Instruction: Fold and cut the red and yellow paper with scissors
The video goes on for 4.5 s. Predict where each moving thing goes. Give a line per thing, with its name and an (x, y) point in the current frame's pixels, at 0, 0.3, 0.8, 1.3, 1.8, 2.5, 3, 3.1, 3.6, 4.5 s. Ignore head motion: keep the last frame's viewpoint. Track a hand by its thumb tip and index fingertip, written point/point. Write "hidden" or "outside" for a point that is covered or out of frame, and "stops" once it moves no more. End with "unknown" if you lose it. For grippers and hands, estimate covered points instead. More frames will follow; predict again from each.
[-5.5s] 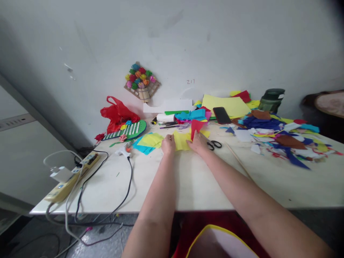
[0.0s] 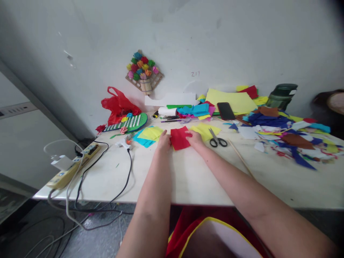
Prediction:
left hand: (185, 137)/(179, 132) (185, 137)/(179, 132) (185, 137)/(180, 132) (187, 137)/(186, 133) (187, 136)/(188, 136) (185, 136)/(187, 138) (185, 135)/(187, 137) (185, 135)/(187, 138) (186, 136)/(186, 139) (183, 137)/(183, 139)
right hand: (200, 140)/(197, 135) (201, 139)/(199, 134) (187, 145)/(187, 137) (186, 147)/(187, 138) (187, 147)/(188, 136) (190, 144)/(190, 134) (191, 143)/(190, 135) (189, 144)/(190, 135) (188, 145)/(188, 137) (191, 142)/(195, 136)

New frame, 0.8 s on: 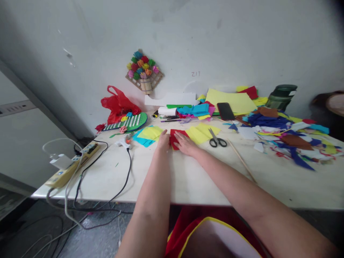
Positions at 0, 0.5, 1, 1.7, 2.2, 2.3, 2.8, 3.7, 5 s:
left hand: (185, 137)/(180, 132) (187, 137)/(186, 133) (187, 136)/(188, 136) (184, 136)/(186, 138) (185, 135)/(186, 137) (185, 135)/(186, 138) (186, 136)/(186, 139) (183, 137)/(182, 139) (192, 140)/(186, 140)
right hand: (187, 145)/(187, 136) (186, 147)/(187, 137) (187, 147)/(188, 136) (190, 143)/(190, 134) (190, 143)/(190, 134) (189, 143)/(189, 135) (187, 145)/(188, 137) (190, 141)/(195, 136) (191, 144)/(196, 137)

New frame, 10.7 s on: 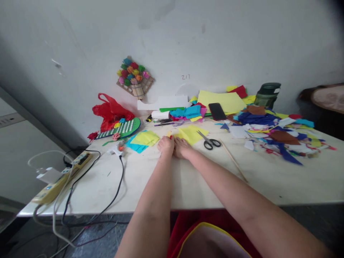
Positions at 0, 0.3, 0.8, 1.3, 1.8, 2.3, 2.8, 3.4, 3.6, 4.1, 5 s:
black-handled scissors: (209, 141) (209, 141) (209, 141) (209, 141) (209, 141) (209, 141) (209, 141) (209, 141) (207, 141) (208, 141) (206, 133)
right hand: (184, 151)/(185, 141) (186, 152)/(184, 141) (185, 151)/(185, 140) (185, 152)/(186, 140) (184, 151)/(187, 140) (184, 152)/(186, 140) (187, 149)/(191, 138) (215, 139)/(218, 136) (217, 144)/(221, 139) (222, 144)/(222, 139) (220, 136)/(222, 136)

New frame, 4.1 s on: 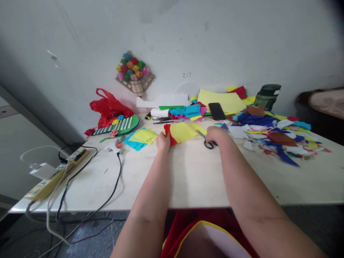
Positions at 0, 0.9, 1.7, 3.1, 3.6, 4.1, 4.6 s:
red paper sheet: (170, 135) (168, 134) (166, 133) stops
yellow paper strip: (184, 132) (183, 131) (180, 130) (178, 127) stops
black-handled scissors: (207, 140) (206, 132) (196, 133) (177, 137) (181, 134) (183, 133) (183, 133)
right hand: (221, 144)/(221, 138) (220, 135)/(221, 135) (201, 133)/(206, 135) (183, 134)/(191, 132) (188, 137)/(196, 132) stops

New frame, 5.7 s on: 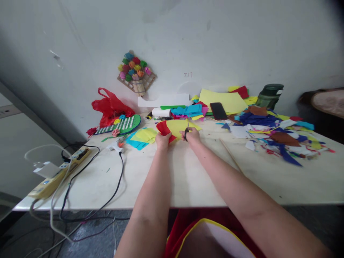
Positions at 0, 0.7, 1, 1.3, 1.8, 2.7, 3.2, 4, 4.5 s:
black-handled scissors: (187, 131) (191, 141) (186, 141) (184, 139) (184, 138) (182, 138) stops
left hand: (185, 135)/(180, 134) (182, 133)/(178, 133) (183, 132)/(179, 133) (184, 131)/(180, 131) (184, 131)/(181, 130) (182, 130)/(179, 130) stops
right hand: (193, 133)/(199, 131) (202, 141)/(204, 150) (196, 139)/(198, 148) (196, 138)/(196, 147) (194, 139)/(196, 145) (192, 138)/(194, 145) (191, 139)/(194, 145) (190, 141)/(194, 145) (190, 143)/(194, 144)

